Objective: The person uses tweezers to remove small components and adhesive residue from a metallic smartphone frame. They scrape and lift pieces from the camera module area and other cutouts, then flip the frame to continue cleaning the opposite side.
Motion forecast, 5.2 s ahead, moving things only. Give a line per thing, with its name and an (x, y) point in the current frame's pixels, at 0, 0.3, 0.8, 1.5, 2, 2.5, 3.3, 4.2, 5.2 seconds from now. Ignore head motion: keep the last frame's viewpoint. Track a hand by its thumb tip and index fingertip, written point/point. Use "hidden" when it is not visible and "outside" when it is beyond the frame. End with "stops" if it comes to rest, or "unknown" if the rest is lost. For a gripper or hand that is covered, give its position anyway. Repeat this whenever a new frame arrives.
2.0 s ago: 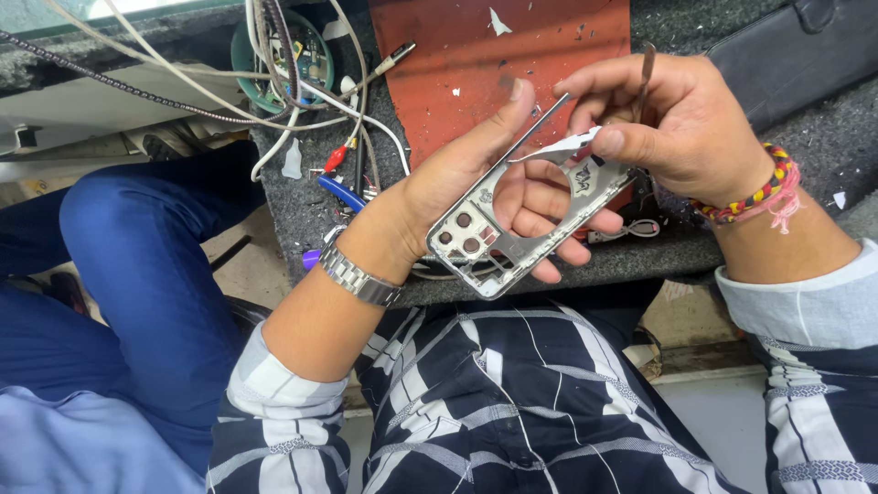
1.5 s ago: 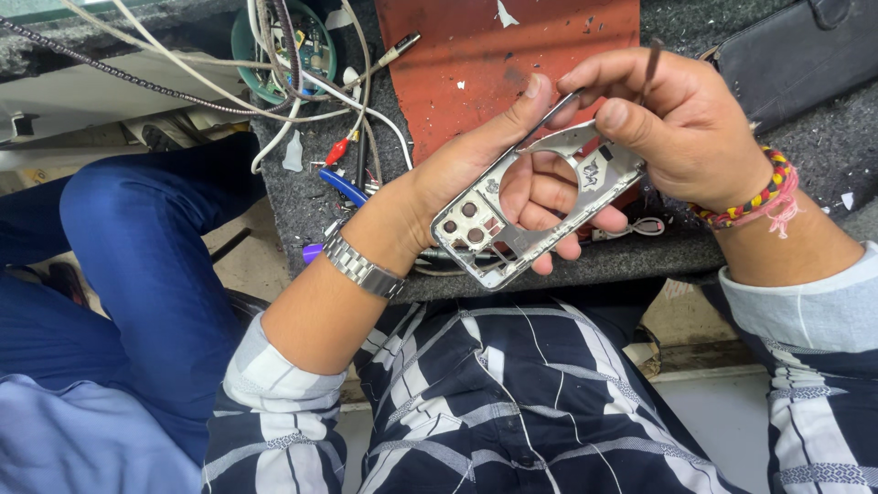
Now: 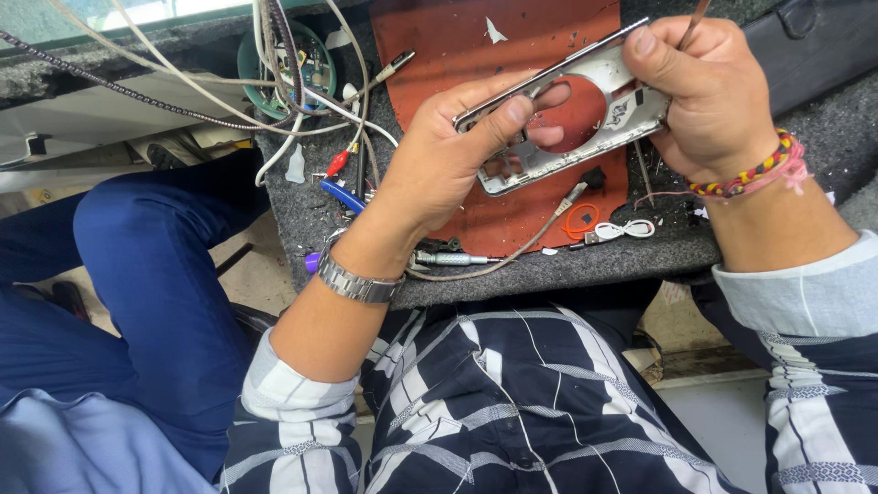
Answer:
metal smartphone frame: (565, 113) (561, 115) (563, 122) (537, 87) (532, 81) (532, 87) (532, 86) (553, 112) (542, 114)
thin metal scraping tool: (690, 27) (694, 26) (710, 38) (657, 62) (681, 53) (591, 78) (587, 83) (685, 92) (565, 128)
left hand: (520, 107)/(544, 74) (513, 107)/(541, 69) (515, 106)/(547, 66) (442, 68)/(453, 30) (497, 149)/(478, 36) (498, 151)/(480, 46) (504, 147)/(478, 29) (532, 192)/(494, 29) (505, 184)/(484, 12)
right hand: (641, 38)/(620, 70) (646, 44)/(610, 72) (676, 61)/(637, 96) (603, 56)/(604, 57) outside/(653, 52) (547, 72)/(582, 76) (552, 70)/(584, 77) (632, 93)/(690, 56) (532, 136)/(573, 136)

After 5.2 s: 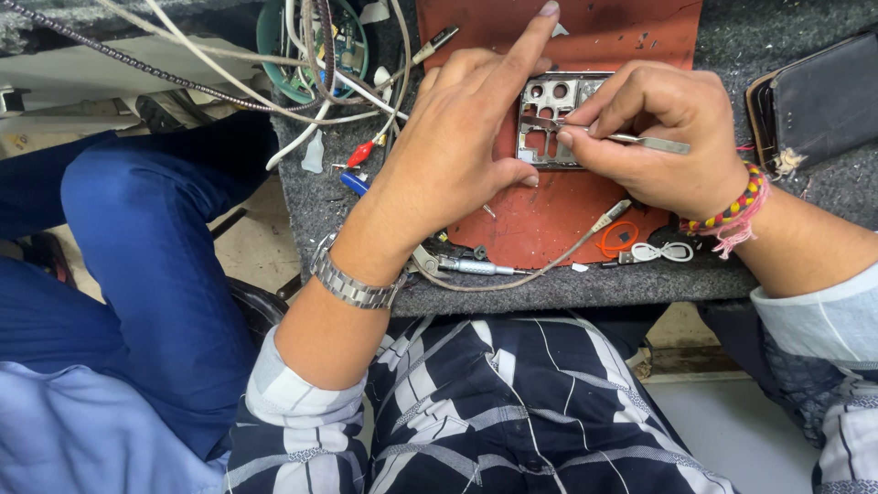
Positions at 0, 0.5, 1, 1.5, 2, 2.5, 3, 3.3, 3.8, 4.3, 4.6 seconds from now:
thin metal scraping tool: (606, 134) (608, 138) (606, 146) (600, 145) (592, 157) (596, 148) (589, 158) (594, 153) (595, 148) (604, 145) (595, 153)
left hand: (534, 189)/(546, 1) (534, 185)/(544, 4) (533, 176)/(545, 5) (527, 178)/(541, 10) (525, 172)/(541, 14) (530, 174)/(543, 19) (529, 171)/(542, 20) (528, 175)/(543, 23) (520, 174)/(542, 27) (516, 170)/(542, 25) (512, 167)/(540, 27)
right hand: (569, 139)/(613, 144) (567, 143)/(606, 140) (561, 157)/(599, 156) (561, 152)/(597, 150) (557, 163)/(589, 163) (559, 157)/(595, 154) (555, 167)/(588, 167) (556, 164)/(589, 162) (555, 157)/(590, 154) (561, 170)/(597, 156) (552, 169)/(589, 161)

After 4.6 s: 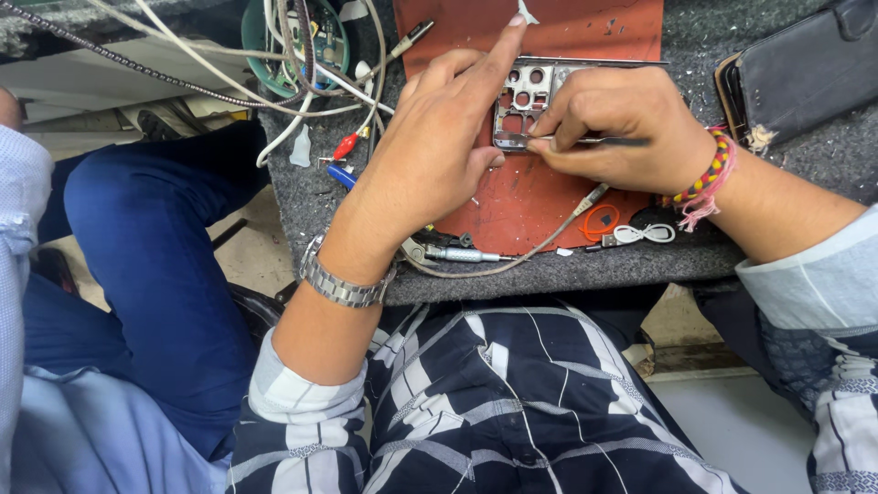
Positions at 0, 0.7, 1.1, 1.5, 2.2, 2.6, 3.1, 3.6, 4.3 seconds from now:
metal smartphone frame: (567, 104) (564, 107) (565, 107) (565, 108) (565, 109) (564, 111) (583, 113) stops
thin metal scraping tool: (576, 140) (588, 129) (579, 143) (573, 138) (572, 138) (592, 134) (549, 203) (541, 191) (704, 105)
left hand: (498, 158)/(516, 18) (490, 155)/(518, 22) (493, 156)/(515, 22) (495, 159)/(514, 22) (484, 151)/(515, 25) (479, 154)/(515, 30) (492, 143)/(507, 7) (498, 149)/(514, 8) (492, 121)/(516, 24)
right hand: (536, 158)/(571, 148) (548, 159)/(579, 143) (548, 162)/(577, 149) (535, 155)/(566, 147) (530, 151)/(562, 146) (544, 151)/(579, 138) (501, 176)/(517, 156) (509, 169)/(524, 164) (643, 54)/(630, 98)

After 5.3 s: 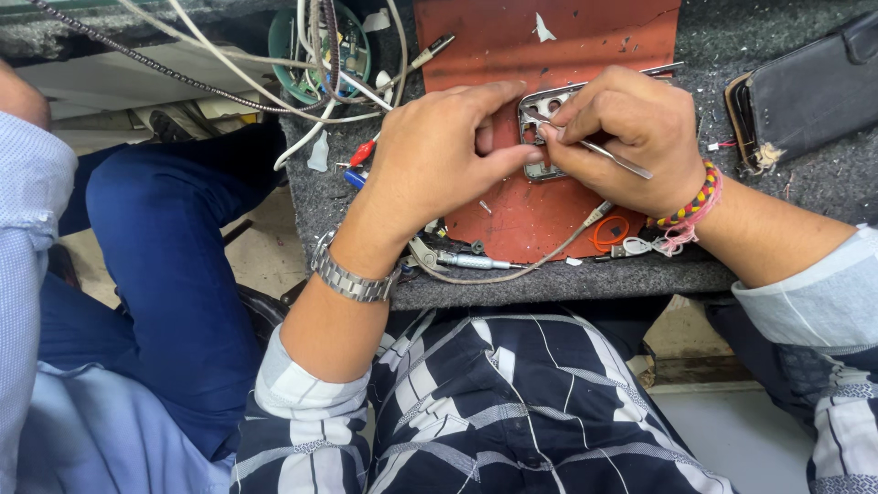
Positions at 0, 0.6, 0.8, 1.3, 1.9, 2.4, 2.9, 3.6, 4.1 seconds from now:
left hand: (529, 160)/(519, 83) (533, 144)/(517, 92) (533, 146)/(519, 94) (532, 147)/(517, 100) (534, 146)/(518, 95) (535, 145)/(514, 97) (534, 144)/(501, 109) (533, 146)/(500, 108) (532, 144)/(502, 99)
right hand: (533, 130)/(571, 138) (539, 123)/(574, 129) (543, 123)/(577, 132) (544, 119)/(577, 131) (543, 118)/(582, 131) (547, 111)/(586, 129) (531, 129)/(564, 132) (527, 132)/(560, 135) (526, 117)/(560, 129)

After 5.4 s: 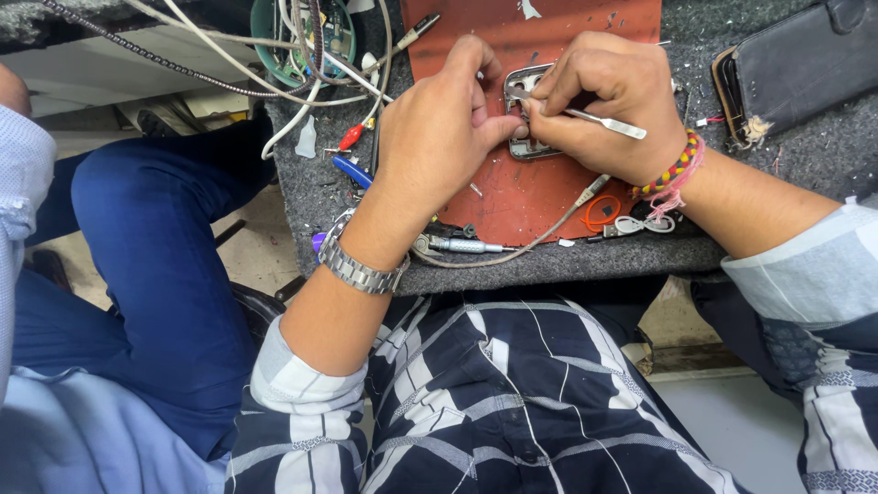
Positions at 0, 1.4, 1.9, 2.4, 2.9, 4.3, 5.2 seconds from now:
thin metal scraping tool: (579, 114) (574, 116) (572, 129) (579, 118) (680, 95) (626, 102) (625, 109)
left hand: (521, 130)/(487, 77) (524, 130)/(491, 74) (521, 128)/(490, 73) (525, 131)/(492, 73) (514, 114)/(512, 63) (513, 113)/(509, 66) (512, 113)/(507, 74)
right hand: (509, 103)/(548, 107) (510, 87)/(548, 100) (507, 106)/(545, 112) (536, 90)/(566, 108) (618, 77)/(653, 86) (566, 82)/(598, 95) (575, 97)/(601, 99)

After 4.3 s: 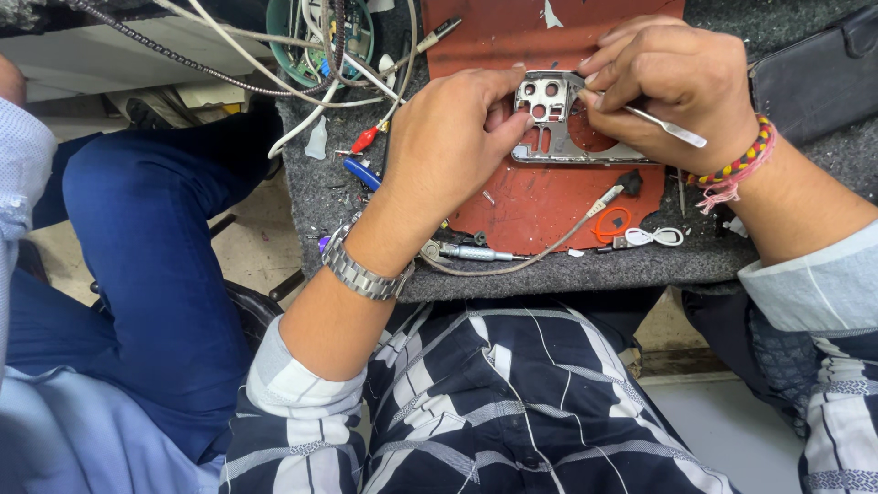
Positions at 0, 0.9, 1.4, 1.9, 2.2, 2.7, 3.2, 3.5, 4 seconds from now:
thin metal scraping tool: (639, 114) (638, 121) (612, 144) (623, 139) (616, 135) (627, 131) (604, 138) (627, 113) (591, 120)
right hand: (579, 92)/(612, 106) (588, 107)/(616, 110) (582, 128)/(587, 122) (595, 127)/(593, 119) (578, 119)/(585, 112) (588, 119)/(598, 110) (577, 115)/(580, 117) (583, 117)/(601, 108) (551, 116)/(567, 109)

